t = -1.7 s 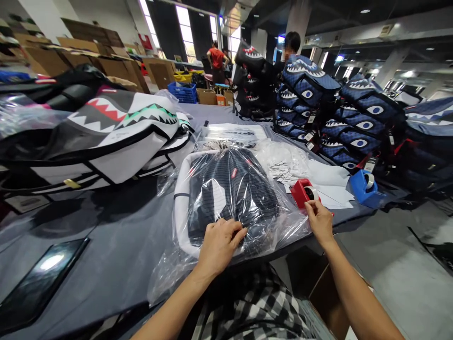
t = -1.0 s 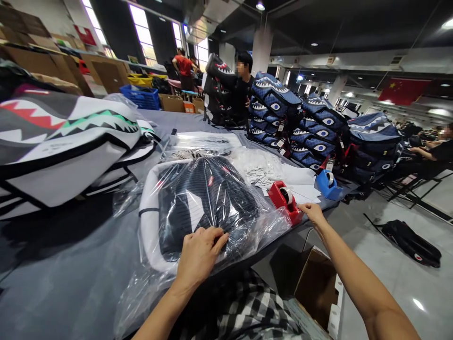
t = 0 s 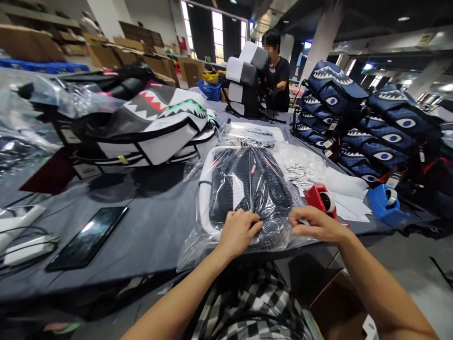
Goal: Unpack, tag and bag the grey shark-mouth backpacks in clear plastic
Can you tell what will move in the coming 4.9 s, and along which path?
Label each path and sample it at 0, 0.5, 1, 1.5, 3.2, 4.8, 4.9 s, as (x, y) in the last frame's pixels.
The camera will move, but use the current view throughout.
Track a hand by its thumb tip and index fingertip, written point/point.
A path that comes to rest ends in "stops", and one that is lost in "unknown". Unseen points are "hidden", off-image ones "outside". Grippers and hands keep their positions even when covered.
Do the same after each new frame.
backpack in clear plastic bag: (245, 189) (245, 189) (249, 193) (247, 192) (245, 193) (239, 197) (241, 195)
strip of clear tape: (292, 225) (280, 200) hidden hidden hidden hidden hidden
left hand: (262, 222)/(257, 231) (262, 222)/(257, 231) (216, 239)/(213, 237) (181, 228)/(182, 249) (224, 225)/(219, 233) (225, 226)/(223, 232) (225, 226)/(222, 232)
right hand: (292, 231)/(302, 229) (272, 211)/(285, 205) (267, 240)/(281, 224) (267, 239)/(282, 224) unknown

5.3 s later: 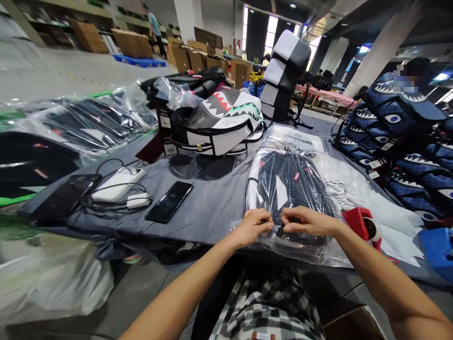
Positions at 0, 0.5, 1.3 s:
left hand: (272, 226)/(270, 230) (272, 226)/(269, 231) (273, 227)/(275, 218)
right hand: (283, 232)/(292, 230) (276, 227)/(284, 214) (298, 211)/(294, 205)

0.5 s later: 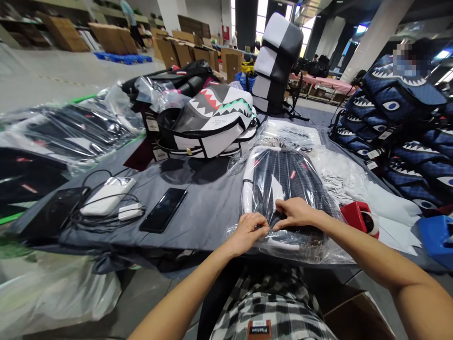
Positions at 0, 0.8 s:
left hand: (268, 230)/(266, 234) (268, 231)/(270, 221)
right hand: (273, 230)/(280, 215) (293, 214)/(289, 207)

